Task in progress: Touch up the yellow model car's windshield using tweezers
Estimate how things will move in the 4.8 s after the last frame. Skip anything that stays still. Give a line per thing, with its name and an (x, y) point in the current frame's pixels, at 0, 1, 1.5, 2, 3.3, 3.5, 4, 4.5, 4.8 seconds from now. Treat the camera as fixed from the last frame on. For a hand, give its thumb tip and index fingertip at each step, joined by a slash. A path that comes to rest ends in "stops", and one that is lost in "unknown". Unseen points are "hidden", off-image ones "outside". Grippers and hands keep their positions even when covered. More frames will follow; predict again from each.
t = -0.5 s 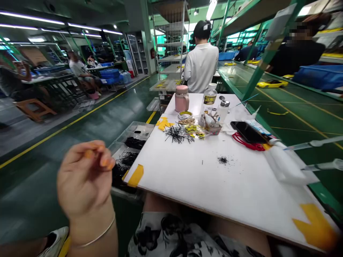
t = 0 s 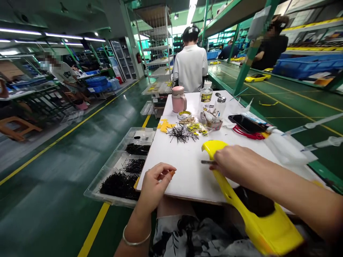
yellow model car: (249, 200) (217, 179) (217, 179) (223, 176) stops
syringe with purple tip: (323, 144) (323, 144) (317, 141) hidden (299, 197) (282, 191) (273, 187) (284, 185) (303, 184)
metal tweezers: (210, 163) hidden hidden hidden (321, 191) (301, 185) (292, 183) (298, 182) (324, 180)
left hand: (174, 172)/(176, 173) (168, 141)/(167, 142) (222, 178)/(230, 167) (230, 184)/(248, 176) (208, 142)/(208, 138) (205, 144)/(203, 142) (208, 145)/(200, 139) (208, 146)/(203, 141) (207, 147)/(203, 141)

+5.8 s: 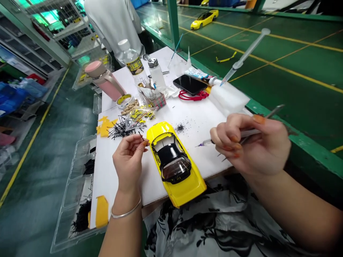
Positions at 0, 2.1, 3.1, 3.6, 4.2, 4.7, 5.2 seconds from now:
syringe with purple tip: (244, 135) (248, 76) stops
metal tweezers: (258, 124) hidden hidden (211, 182) (209, 190) (219, 178) (219, 186)
thin black plastic strip: (142, 136) hidden (188, 178) (187, 170) (187, 169) (188, 167) hidden
left hand: (147, 141)/(141, 138) (159, 182)/(167, 177) (158, 194)/(151, 184) (158, 181)/(148, 168) (168, 179)/(152, 160) (172, 181)/(156, 155) (173, 179)/(156, 156)
right hand: (253, 118)/(241, 145) (231, 187)/(228, 179) (195, 178)/(193, 184) (191, 173)/(189, 177) (194, 171)/(189, 173) (199, 166)/(193, 166) unknown

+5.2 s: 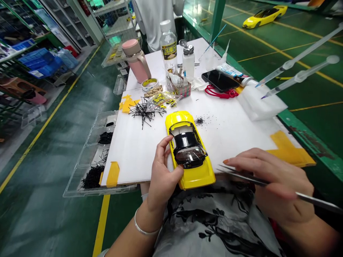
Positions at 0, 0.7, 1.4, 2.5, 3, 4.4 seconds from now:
metal tweezers: (232, 179) (230, 189) (235, 189) (257, 157) (259, 135) (235, 114)
left hand: (184, 163)/(174, 138) (184, 164)/(173, 138) (184, 164)/(173, 138) (182, 163)/(169, 138) (185, 160)/(170, 138) (173, 159)/(162, 145)

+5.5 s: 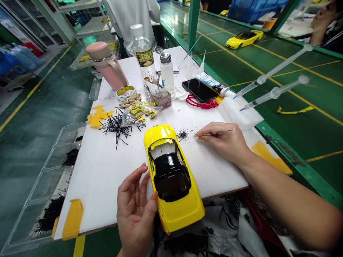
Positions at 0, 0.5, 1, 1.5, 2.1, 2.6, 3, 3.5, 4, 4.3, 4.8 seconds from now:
metal tweezers: (215, 133) (216, 133) (212, 152) (206, 153) (207, 155) (216, 167) (200, 183) (254, 151) (250, 126) (220, 108) (215, 108)
left hand: (152, 192)/(139, 174) (153, 191)/(139, 173) (153, 192)/(139, 173) (153, 193)/(138, 174) (154, 193)/(141, 175) (154, 193)/(141, 175) (154, 192)/(141, 175) (154, 193)/(141, 175) (152, 193)/(141, 176) (153, 195)/(141, 175) (117, 176)/(100, 156)
right hand: (201, 135)/(197, 137) (202, 136)/(198, 138) (199, 158)/(194, 166) (195, 159)/(190, 167) (194, 161)/(190, 168) (212, 165)/(195, 159) (204, 178)/(188, 166) (234, 146)/(215, 148) (220, 133)/(220, 132) (195, 116)/(196, 115) (191, 110)/(192, 112)

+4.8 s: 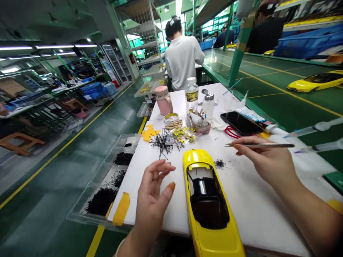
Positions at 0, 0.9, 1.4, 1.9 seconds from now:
yellow model car: (208, 201) (208, 201) (208, 201) (199, 200)
metal tweezers: (260, 146) (239, 156) (219, 166) (198, 177)
left hand: (170, 183)/(162, 165) (172, 147)/(173, 145) (168, 142)/(169, 139) (174, 148)/(177, 147)
right hand: (233, 144)/(233, 144) (232, 162)/(226, 164) unknown

